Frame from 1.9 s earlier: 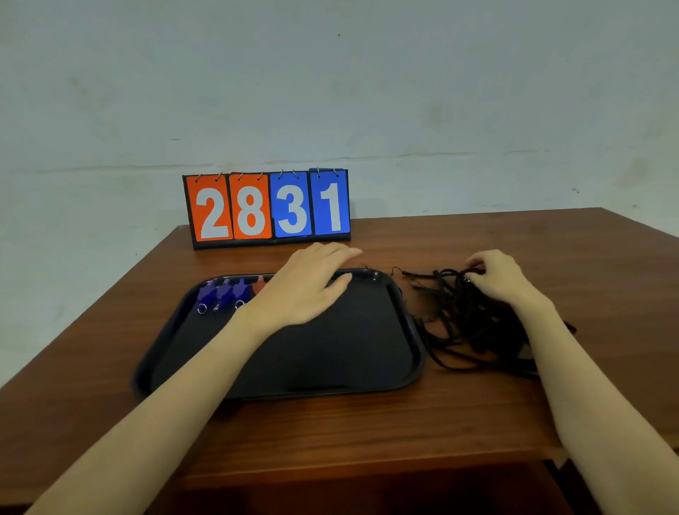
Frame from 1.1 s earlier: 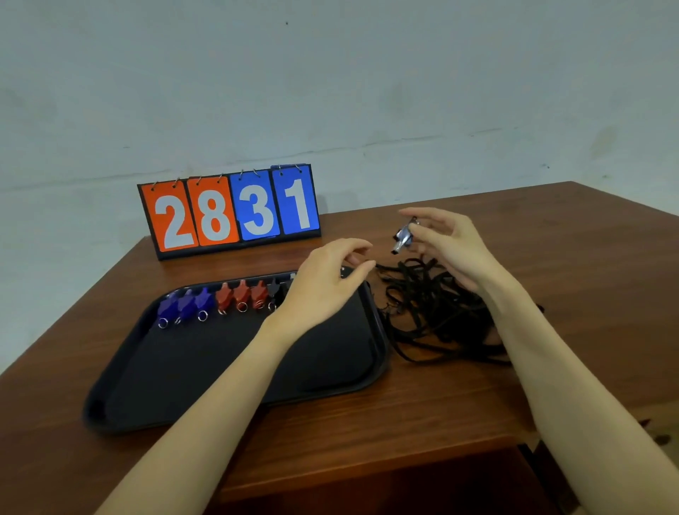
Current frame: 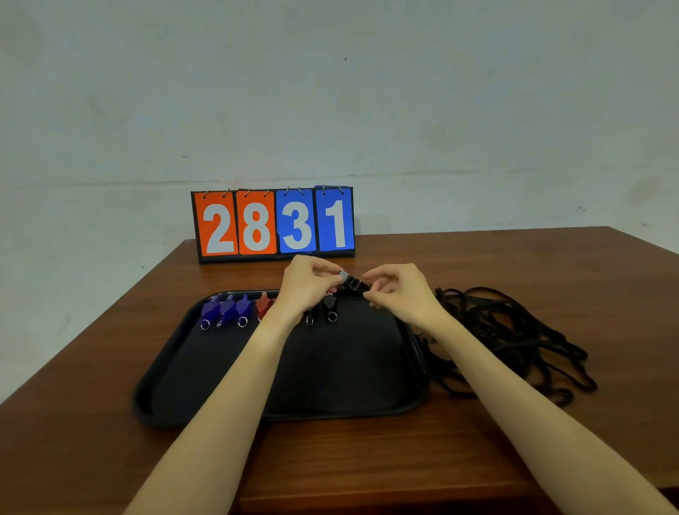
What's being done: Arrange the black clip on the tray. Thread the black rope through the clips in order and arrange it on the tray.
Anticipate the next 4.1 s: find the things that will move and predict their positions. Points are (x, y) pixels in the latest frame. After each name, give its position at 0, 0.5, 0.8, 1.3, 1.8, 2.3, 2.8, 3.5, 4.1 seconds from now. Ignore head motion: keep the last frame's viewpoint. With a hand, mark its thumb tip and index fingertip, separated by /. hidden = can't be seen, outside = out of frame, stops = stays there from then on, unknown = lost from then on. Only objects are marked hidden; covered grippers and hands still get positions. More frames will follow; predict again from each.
black whistle-shaped clip: (353, 284) (357, 298) (349, 301) (345, 301) (342, 302) hidden hidden hidden (344, 304)
black lanyard rope: hidden hidden hidden hidden hidden hidden (427, 299) (428, 287) (415, 269)
left hand: (342, 274)/(342, 266) (327, 275)/(329, 261) (307, 307)/(332, 290) (308, 317)/(334, 295) (307, 292)/(321, 267) (361, 296)/(370, 268) (363, 298)/(374, 270) (379, 275)/(375, 256) (345, 261)/(352, 266)
right hand: (366, 293)/(363, 278) (372, 303)/(371, 306) (356, 306)/(364, 306) (343, 310)/(358, 307) (340, 310)/(355, 310) (427, 277)/(423, 276) (427, 290)/(430, 287) (408, 279)/(404, 280) (443, 251)/(460, 292)

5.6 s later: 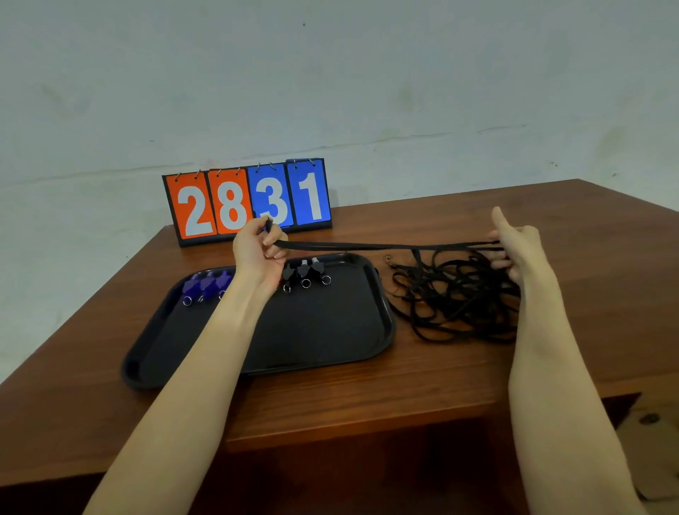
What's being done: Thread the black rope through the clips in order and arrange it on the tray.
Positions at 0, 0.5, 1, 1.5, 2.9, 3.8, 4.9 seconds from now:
black lanyard rope: (387, 246) (333, 296) (326, 285) (321, 284) (254, 292) (243, 311) (291, 292)
left hand: (270, 222)/(266, 229) (262, 218)/(257, 226) (252, 215)/(251, 221) (243, 216)/(241, 221) (170, 283)/(166, 281) (176, 307)/(142, 296) (353, 246)/(352, 239)
right hand: (492, 210)/(483, 235) (470, 238)/(488, 227) (391, 294)/(391, 287) (379, 281)/(382, 273) (362, 272)/(363, 273) (361, 282)/(363, 283) (407, 266)/(410, 272)

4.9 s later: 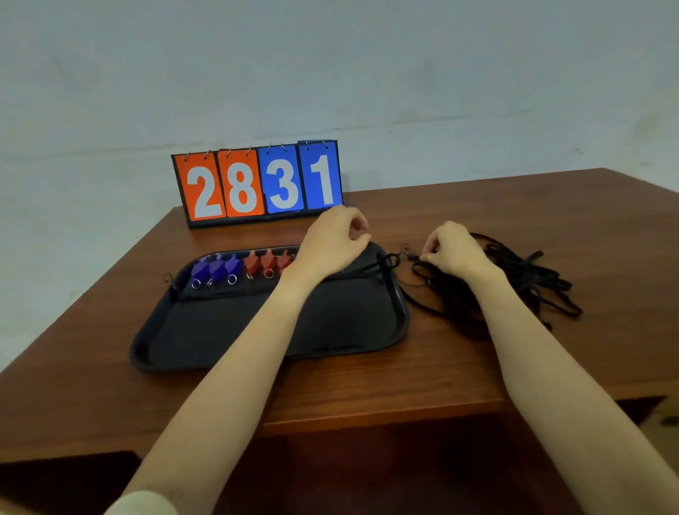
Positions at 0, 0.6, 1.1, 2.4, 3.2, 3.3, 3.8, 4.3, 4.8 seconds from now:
black lanyard rope: (426, 261) (436, 231) (429, 240) (391, 246) (396, 188) (388, 187) (311, 224) (285, 286) (285, 290)
left hand: (368, 232)/(366, 225) (394, 227)/(391, 209) (398, 237)/(398, 235) (339, 187)/(344, 194) (313, 190)/(318, 189) (294, 189)/(298, 186) (188, 218)/(184, 214) (177, 282)/(178, 279) (178, 285)/(179, 284)
right hand: (422, 255)/(425, 261) (423, 223)/(423, 222) (407, 231)/(407, 233) (484, 216)/(479, 207) (455, 187)/(454, 209) (456, 185)/(456, 211) (402, 216)/(393, 221) (372, 261)/(372, 261) (368, 275)/(368, 274)

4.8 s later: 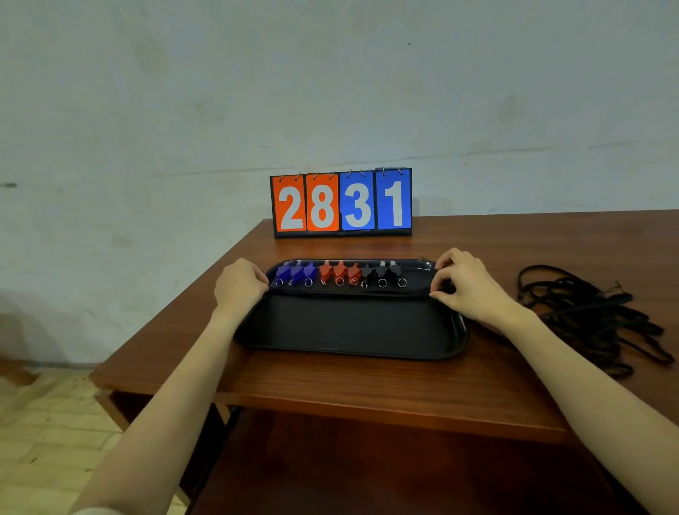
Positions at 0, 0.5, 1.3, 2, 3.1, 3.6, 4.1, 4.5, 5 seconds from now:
black lanyard rope: hidden hidden (533, 290) (525, 253) (476, 227) (421, 229) (358, 262) (345, 303) (347, 305)
left hand: (264, 282)/(265, 282) (272, 266)/(270, 262) (452, 256)/(451, 242) (469, 259)/(469, 223) (375, 220)/(374, 217) (306, 216)/(302, 215) (258, 258)/(257, 254) (253, 285)/(260, 282) (262, 281)/(261, 277)
right hand: (430, 293)/(430, 292) (437, 279)/(437, 278) (528, 287)/(525, 290) (495, 251)/(493, 250) (571, 221)/(599, 258) (513, 237)/(533, 255) (455, 257)/(455, 266) (431, 299)/(435, 299) (431, 302)/(434, 301)

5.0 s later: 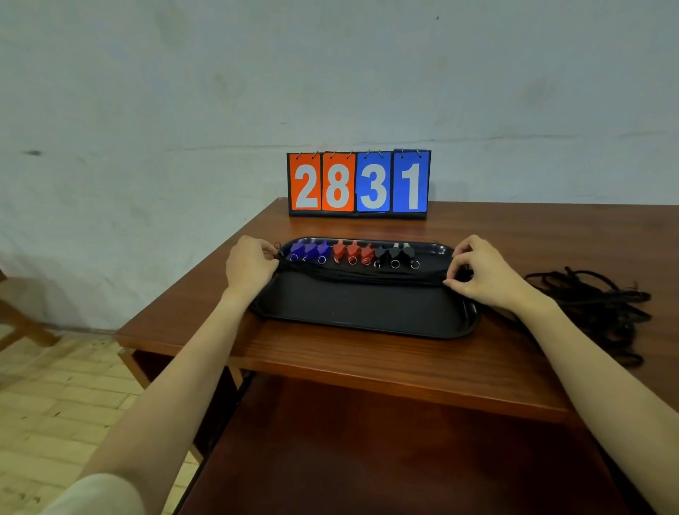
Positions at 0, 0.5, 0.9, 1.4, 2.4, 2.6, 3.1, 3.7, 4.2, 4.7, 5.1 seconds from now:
black lanyard rope: hidden (502, 318) (502, 318) (523, 293) (545, 198) (547, 198) (538, 207) (457, 210) (376, 261) (363, 283) (362, 284)
left hand: (277, 256)/(276, 252) (310, 247)/(307, 233) (414, 246)/(412, 228) (467, 234)/(467, 223) (508, 248)/(506, 223) (515, 245)/(522, 243) (490, 208)/(501, 230) (355, 200)/(356, 199) (274, 258)/(280, 256) (274, 267)/(279, 271) (279, 259)/(280, 261)
right hand: (444, 284)/(447, 284) (498, 237)/(496, 233) (494, 275)/(507, 278) (523, 296)/(529, 295) (548, 212)/(545, 206) (550, 210)/(549, 204) (580, 215)/(593, 220) (556, 213)/(543, 215) (476, 248)/(471, 247) (453, 284)/(452, 285) (449, 285)/(447, 287)

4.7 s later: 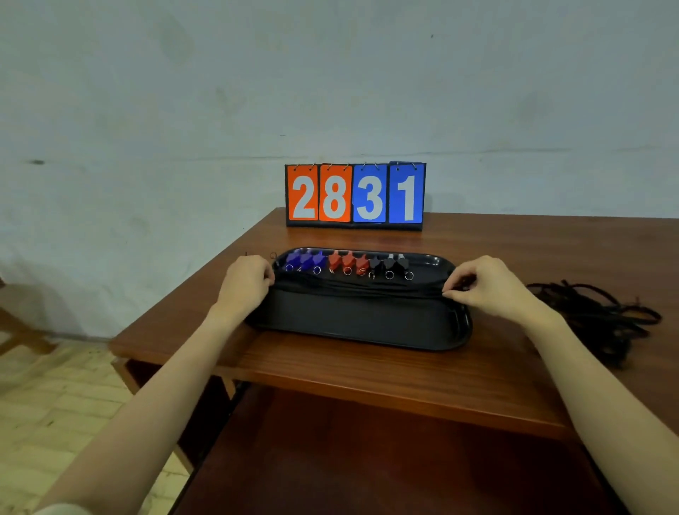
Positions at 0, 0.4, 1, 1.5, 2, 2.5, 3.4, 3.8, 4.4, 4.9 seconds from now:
black lanyard rope: hidden hidden hidden (530, 291) (539, 257) (524, 256) (466, 234) (413, 238) (353, 295) (354, 297)
left hand: (269, 277)/(274, 281) (274, 269)/(276, 271) (378, 252)/(373, 239) (455, 251)/(449, 243) (471, 247)/(465, 240) (457, 237)/(459, 246) (372, 203)/(374, 201) (329, 214)/(322, 206) (272, 281)/(266, 270) (274, 277)/(271, 264)
right hand: (445, 295)/(444, 296) (441, 297)/(440, 298) (524, 259)/(512, 257) (508, 279)/(520, 285) (516, 239)/(511, 241) (510, 225)/(505, 238) (583, 229)/(589, 258) (514, 244)/(511, 262) (436, 292)/(433, 290) (435, 297)/(432, 295)

